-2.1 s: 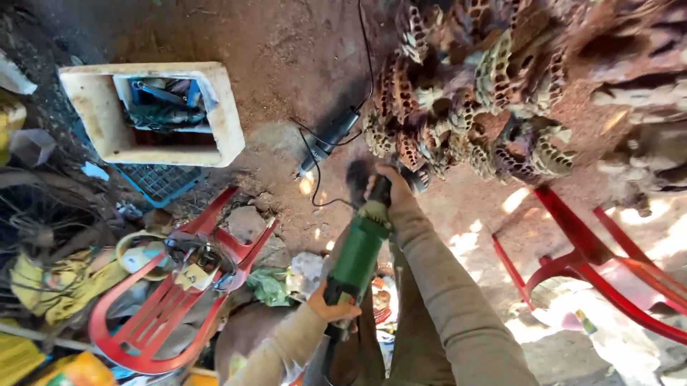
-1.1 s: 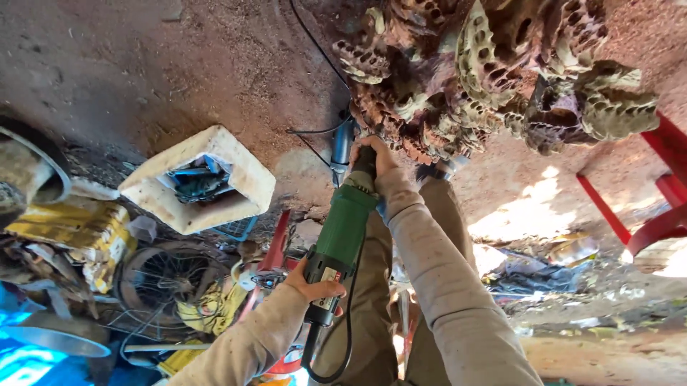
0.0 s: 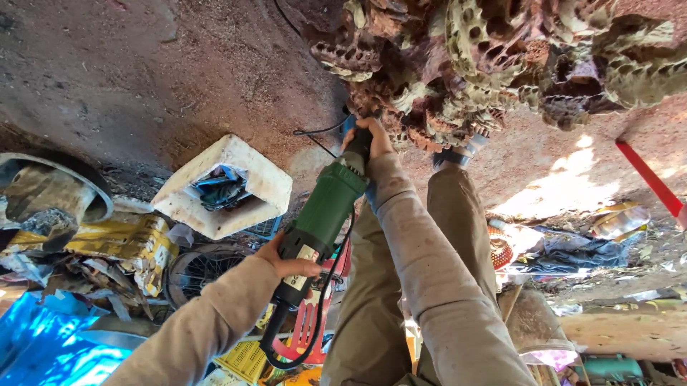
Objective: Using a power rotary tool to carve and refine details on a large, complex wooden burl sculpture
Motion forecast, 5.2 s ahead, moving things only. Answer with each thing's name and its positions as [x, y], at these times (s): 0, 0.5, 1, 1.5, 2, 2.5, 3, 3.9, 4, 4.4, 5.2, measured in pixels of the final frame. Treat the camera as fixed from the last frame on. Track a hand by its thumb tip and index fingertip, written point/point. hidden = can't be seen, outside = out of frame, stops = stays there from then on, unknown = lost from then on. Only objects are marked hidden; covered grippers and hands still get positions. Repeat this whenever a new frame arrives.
green rotary die grinder: [325, 210] [332, 210] [350, 218] [332, 210] [340, 221] [331, 213] [351, 256] [352, 249] [353, 248] [349, 245] [363, 235]
left hand: [318, 271]/[305, 242] [340, 277]/[316, 240] [354, 288]/[339, 263] [351, 272]/[317, 235] [350, 285]/[331, 256] [341, 282]/[313, 240] [354, 320]/[347, 287] [351, 305]/[350, 272] [352, 304]/[353, 274] [345, 303]/[347, 270] [357, 292]/[364, 262]
right hand: [361, 122]/[357, 128] [359, 119]/[358, 121] [357, 124]/[356, 114] [357, 117]/[356, 118] [352, 127]/[353, 120] [353, 120]/[350, 127] [350, 162]/[353, 149] [344, 161]/[345, 151] [342, 161]/[344, 151] [341, 159]/[342, 156] [347, 153]/[349, 153]

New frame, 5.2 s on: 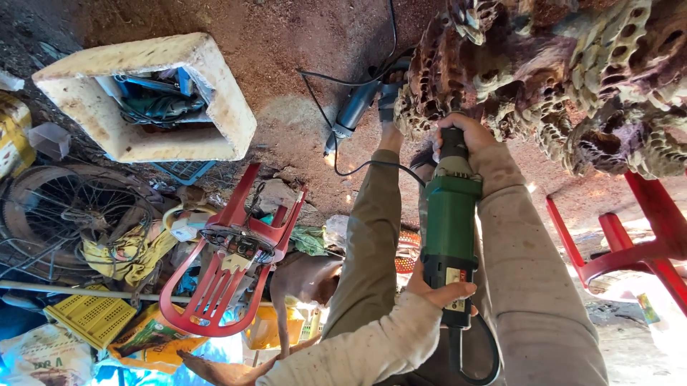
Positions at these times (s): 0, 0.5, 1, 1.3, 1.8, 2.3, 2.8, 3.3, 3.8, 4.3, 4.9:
green rotary die grinder: [450, 223] [453, 221] [460, 222] [460, 219] [413, 279] [419, 281] [436, 318] [418, 335] [432, 331] [474, 313] [464, 279]
left hand: [468, 290]/[451, 255] [469, 291]/[455, 262] [484, 292]/[467, 262] [481, 287]/[468, 260] [412, 349]/[396, 294] [413, 346]/[398, 291] [429, 375]/[414, 320] [409, 380]/[402, 333] [421, 376]/[411, 328] [470, 354]/[451, 310] [468, 308]/[463, 283]
right hand: [443, 124]/[440, 125] [444, 124]/[444, 124] [444, 124]/[442, 124] [445, 119]/[442, 121] [434, 176]/[430, 170] [452, 184]/[447, 177] [467, 225]/[465, 219] [455, 257]/[450, 252] [471, 260]/[471, 254] [499, 242]/[500, 234] [466, 219]/[468, 204]

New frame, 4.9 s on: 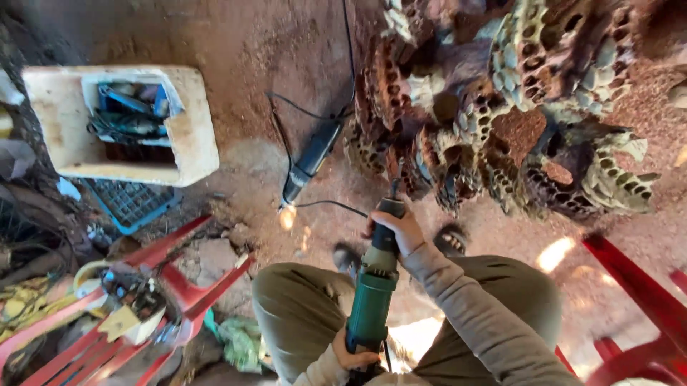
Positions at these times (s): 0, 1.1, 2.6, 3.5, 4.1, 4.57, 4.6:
green rotary die grinder: [371, 305] [415, 241] [415, 230] [413, 226] stops
left hand: [375, 359]/[375, 325] [429, 278]/[406, 266] [427, 286]/[419, 265] [426, 281]/[416, 257] [429, 283]/[418, 257] [425, 282]/[414, 258] [423, 281]/[413, 257]
right hand: [376, 216]/[381, 204] [393, 186]/[402, 186] [401, 167]/[403, 163] [403, 163]/[405, 158] [402, 158]/[402, 154] stops

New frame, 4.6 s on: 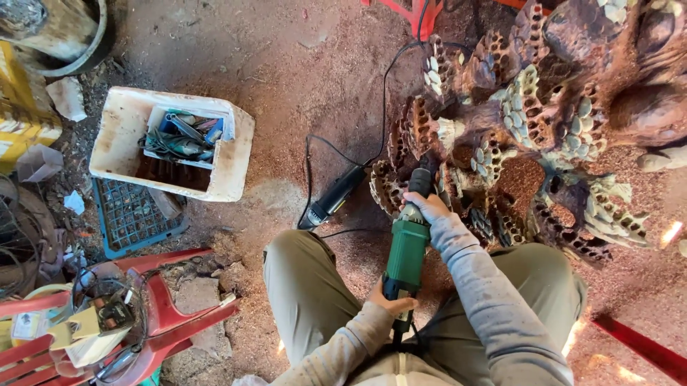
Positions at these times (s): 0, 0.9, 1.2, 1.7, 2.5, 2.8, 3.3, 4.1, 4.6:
green rotary die grinder: [407, 252] [403, 247] [402, 243] [378, 246] [382, 238] [380, 229] [381, 227] [408, 254] [446, 233]
left hand: [412, 303]/[403, 285] [400, 312]/[388, 289] [402, 309]/[386, 283] [386, 304]/[370, 271] [382, 289]/[370, 258] [384, 282]/[367, 248] [384, 277]/[366, 239] [390, 304]/[391, 267] [432, 284]/[431, 246]
right hand: [406, 195]/[405, 196] [391, 191]/[402, 197] [391, 189]/[401, 194] [398, 179]/[398, 187] [400, 171]/[404, 180] [402, 163]/[408, 174] [399, 160]/[404, 170] [461, 172]/[455, 172] [510, 159]/[503, 163]

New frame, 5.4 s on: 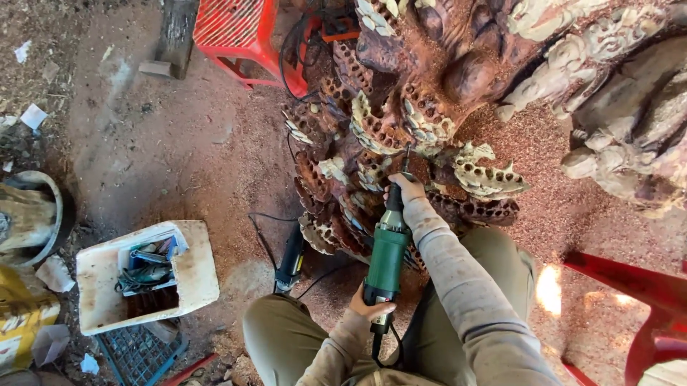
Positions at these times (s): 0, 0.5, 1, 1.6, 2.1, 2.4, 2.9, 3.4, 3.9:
green rotary die grinder: [386, 258] [385, 260] [384, 262] [388, 264] [388, 259] [381, 258] [373, 252] [372, 254] [381, 262]
left hand: [392, 308]/[383, 281] [391, 310]/[385, 280] [389, 309]/[381, 280] [397, 311]/[387, 282] [394, 307]/[381, 276] [386, 308]/[381, 275] [387, 301]/[363, 265] [384, 303]/[357, 268] [384, 312]/[379, 285]

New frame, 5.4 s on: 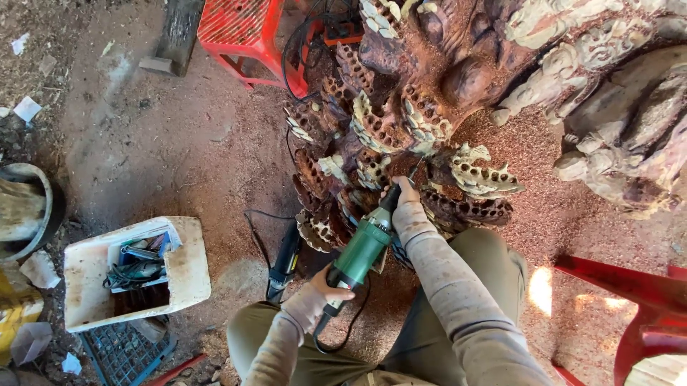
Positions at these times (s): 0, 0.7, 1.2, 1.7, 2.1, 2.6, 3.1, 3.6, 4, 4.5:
green rotary die grinder: [363, 250] [364, 235] [361, 229] [360, 231] [362, 231] [355, 222] [357, 217] [356, 219] [359, 219] [358, 214]
left hand: [366, 301]/[347, 264] [368, 291]/[348, 250] [358, 280]/[336, 239] [360, 277]/[337, 239] [368, 289]/[343, 249] [346, 275]/[330, 231] [345, 266]/[327, 224] [356, 275]/[335, 228] [358, 272]/[339, 228] [352, 271]/[332, 226]
right hand: [394, 178]/[391, 185] [408, 163]/[401, 171] [413, 158]/[402, 164] [406, 157]/[401, 164] [401, 156]/[398, 164] [408, 153]/[399, 159] [411, 149]/[403, 156] stops

